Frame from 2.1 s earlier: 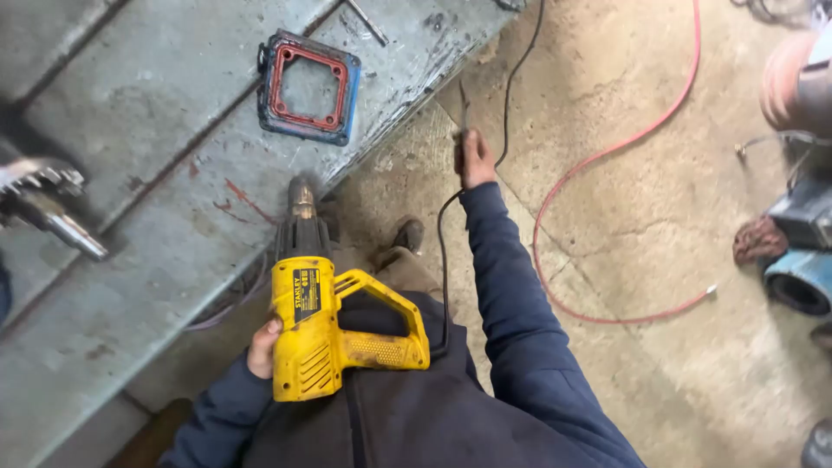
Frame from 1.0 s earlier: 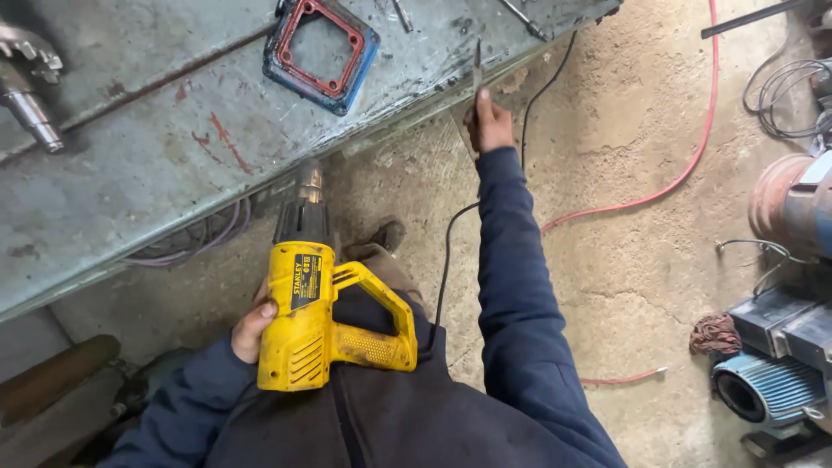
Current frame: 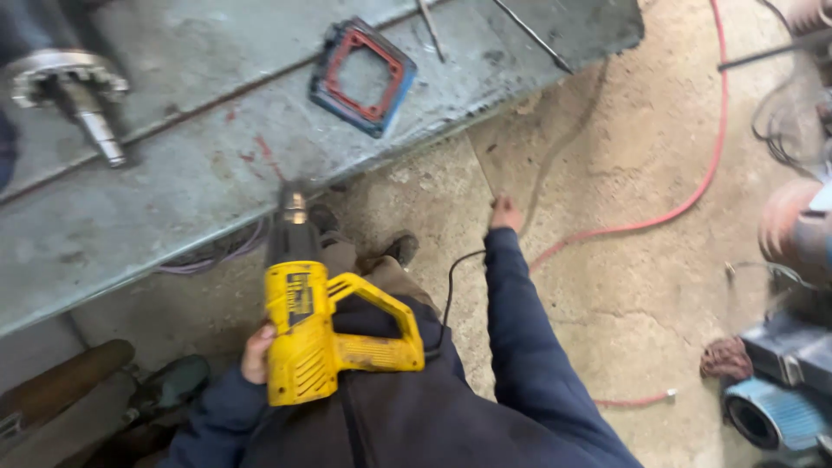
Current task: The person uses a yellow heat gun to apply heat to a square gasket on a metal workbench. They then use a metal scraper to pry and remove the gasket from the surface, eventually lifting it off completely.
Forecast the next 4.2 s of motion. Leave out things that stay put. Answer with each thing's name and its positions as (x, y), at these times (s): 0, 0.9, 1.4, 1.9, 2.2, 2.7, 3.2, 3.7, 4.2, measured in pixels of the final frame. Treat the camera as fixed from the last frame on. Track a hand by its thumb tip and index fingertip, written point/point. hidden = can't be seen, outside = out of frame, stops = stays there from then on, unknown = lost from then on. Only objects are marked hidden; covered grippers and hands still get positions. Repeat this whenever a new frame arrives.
yellow heat gun: (299, 309) (222, 273) (267, 280) (286, 263) (287, 265) (274, 260) (267, 260) (259, 256) (262, 254)
metal scraper blade: (497, 190) (345, 40) (335, 88) (324, 138) (318, 127) (315, 128) (338, 138) (361, 147) hidden
square blue housing with red gasket: (363, 77) (339, 76) (305, 73) (269, 70) stops
left hand: (273, 332)/(300, 312) (187, 295)/(236, 257) (238, 298)/(278, 265) (255, 276)/(300, 249) (258, 274)/(303, 266) (243, 274)/(289, 264) (234, 267)/(280, 262) (226, 266)/(273, 253) (225, 261)/(267, 259)
right hand: (501, 190)/(499, 195) (364, 59)/(353, 26) unknown

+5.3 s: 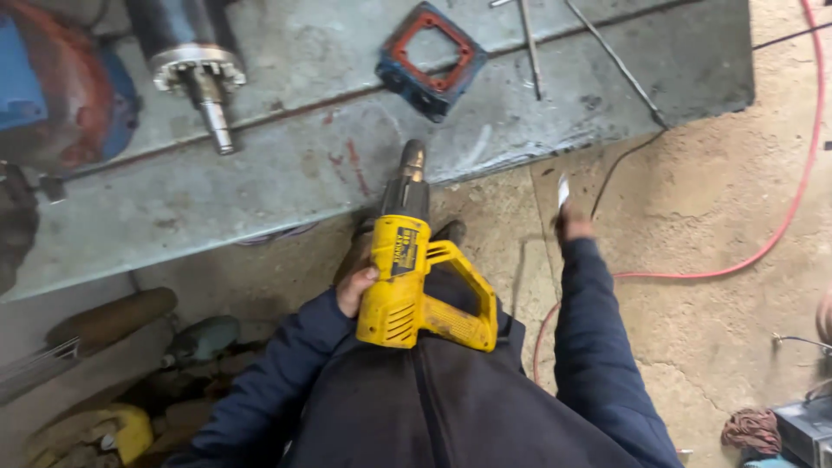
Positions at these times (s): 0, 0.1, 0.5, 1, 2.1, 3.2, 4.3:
yellow heat gun: (398, 263) (400, 261) (378, 218) (339, 187) (316, 177) (324, 192) (322, 206)
metal scraper blade: (563, 198) (580, 228) (530, 161) (435, 86) (453, 107) hidden (411, 120)
left hand: (373, 270)/(412, 252) (376, 268)/(413, 249) (351, 223)/(386, 209) (311, 182)/(346, 183) (282, 173)/(319, 186) (296, 188)/(330, 199) (295, 205)/(333, 201)
right hand: (572, 207)/(569, 204) (579, 223)/(561, 236) (536, 184)/(536, 170) (445, 111)/(451, 103) (468, 130)/(465, 111) (485, 155)/(482, 140) (432, 166)/(419, 126)

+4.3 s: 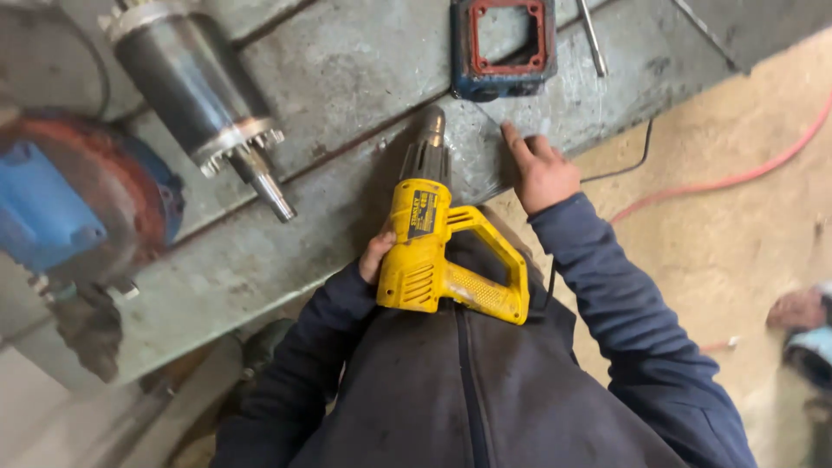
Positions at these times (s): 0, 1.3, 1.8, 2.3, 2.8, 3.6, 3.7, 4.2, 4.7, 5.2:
yellow heat gun: (419, 229) (378, 204) (379, 197) (396, 200) (440, 245) (453, 241) (443, 237) (384, 226) (397, 244) (423, 222)
metal scraper blade: (494, 122) (457, 95) (480, 92) (616, 141) (677, 135) (683, 88) (646, 55) (605, 88) (566, 119) (530, 148)
square blue housing with red gasket: (503, 42) (503, 42) (503, 42) (503, 42) (503, 42) (503, 42) (503, 42) (502, 36) (490, 42) (479, 48)
left hand: (395, 235)/(426, 220) (347, 205)/(377, 208) (352, 196)/(383, 204) (368, 202)/(394, 209) (407, 248)/(439, 243) (425, 255)/(461, 244) (418, 249)/(452, 234) (356, 238)/(395, 210) (370, 254)/(403, 223) (395, 225)/(435, 214)
right hand: (523, 164)/(504, 128) (459, 142)/(466, 104) (493, 121)/(486, 89) (620, 165)/(607, 154) (694, 123)/(668, 137) (652, 114)/(661, 118) (620, 82)/(638, 80) (530, 22)/outside unknown

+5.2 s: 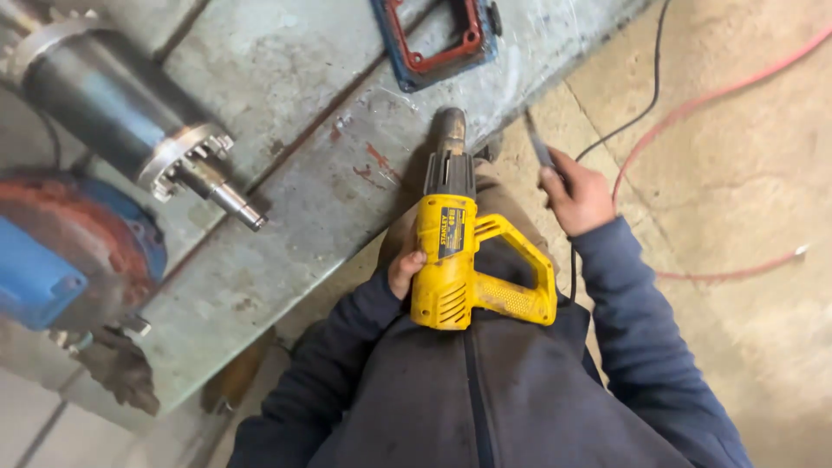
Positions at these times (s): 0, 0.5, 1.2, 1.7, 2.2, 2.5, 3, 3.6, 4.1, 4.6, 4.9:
yellow heat gun: (446, 243) (440, 213) (452, 213) (446, 209) (443, 215) (426, 218) (429, 222) (433, 221) (439, 218) (447, 211) (446, 213)
metal scraper blade: (539, 144) (528, 120) (544, 114) (541, 115) (534, 118) (529, 122) (515, 121) (495, 121) (520, 91) (532, 88) (540, 86)
left hand: (420, 256)/(455, 229) (414, 218)/(443, 211) (424, 221)/(458, 202) (419, 214)/(449, 200) (416, 224)/(454, 209) (401, 230)/(424, 220) (403, 233)/(438, 216) (407, 234)/(443, 211) (414, 234)/(450, 210) (425, 226)/(452, 194) (423, 229)/(448, 191)
right hand: (545, 171)/(545, 152) (540, 147)/(539, 128) (550, 146)/(555, 123) (545, 147)/(552, 121) (537, 151)/(543, 124) (532, 155)/(539, 125) (522, 153)/(526, 126) (507, 149)/(507, 124) (539, 118)/(534, 99) (534, 79)/(537, 74) (549, 83)/(550, 82)

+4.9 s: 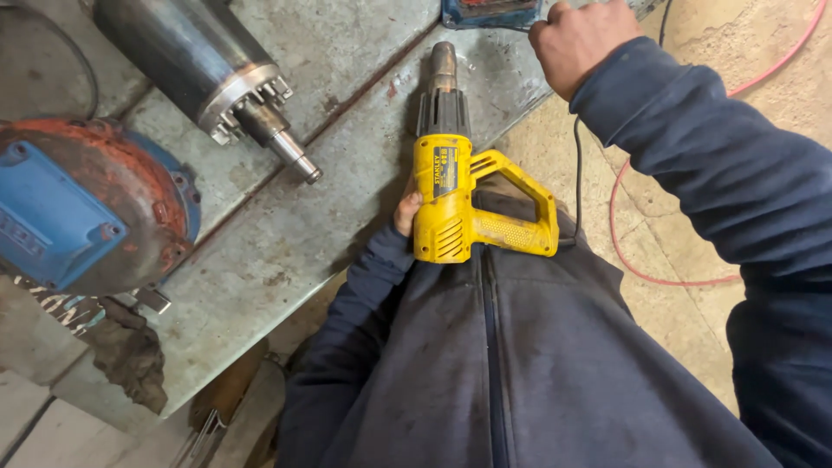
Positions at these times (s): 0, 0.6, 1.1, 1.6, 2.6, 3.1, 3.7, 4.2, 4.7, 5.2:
metal scraper blade: (541, 45) (557, 42) (531, 38) (533, 44) (553, 61) (550, 56) (562, 53) (565, 48) (525, 47) (526, 47)
left hand: (419, 195)/(446, 160) (413, 194)/(455, 171) (416, 191)/(446, 180) (419, 191)/(450, 171) (419, 190)/(453, 175) (417, 190)/(441, 186) (420, 189)/(444, 182) (423, 199)/(454, 159) (427, 198)/(450, 153) (431, 195)/(456, 150)
right hand: (550, 41)/(552, 41) (584, 58)/(582, 55) (563, 63)/(560, 53) (563, 61)/(557, 50) (569, 72)/(571, 60) (564, 72)/(567, 57) (576, 69)/(581, 56) (580, 62)/(587, 52) (550, 62)/(556, 56) (542, 62)/(546, 57)

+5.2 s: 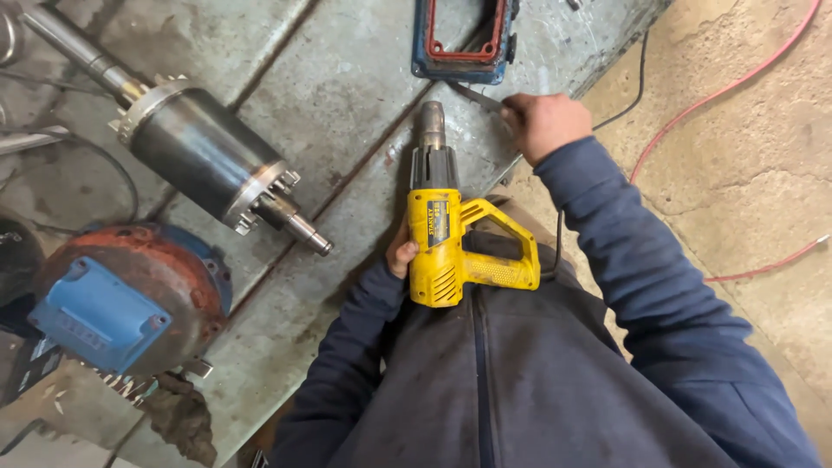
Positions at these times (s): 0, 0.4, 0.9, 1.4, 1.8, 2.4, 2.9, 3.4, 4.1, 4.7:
yellow heat gun: (435, 230) (433, 232) (437, 231) (435, 232) (437, 232) (434, 233) (431, 225) (426, 191) (407, 170) (406, 167)
metal scraper blade: (485, 101) (483, 105) (462, 101) (456, 108) (448, 99) (471, 109) (513, 113) (495, 90) (500, 46) (459, 38)
left hand: (414, 246)/(435, 198) (413, 247)/(435, 198) (415, 250)/(438, 200) (415, 249)/(436, 198) (418, 249)/(438, 199) (411, 249)/(443, 201) (402, 230)/(434, 226) (394, 185)/(439, 198) (373, 167)/(413, 182) (371, 161)/(410, 178)
right hand: (501, 113)/(505, 107) (494, 112)/(499, 106) (476, 113)/(481, 108) (472, 124)/(471, 109) (470, 129)/(460, 95) (487, 130)/(484, 110) (526, 137)/(524, 113) (508, 121)/(505, 93) (507, 68)/(505, 53) (476, 57)/(472, 43)

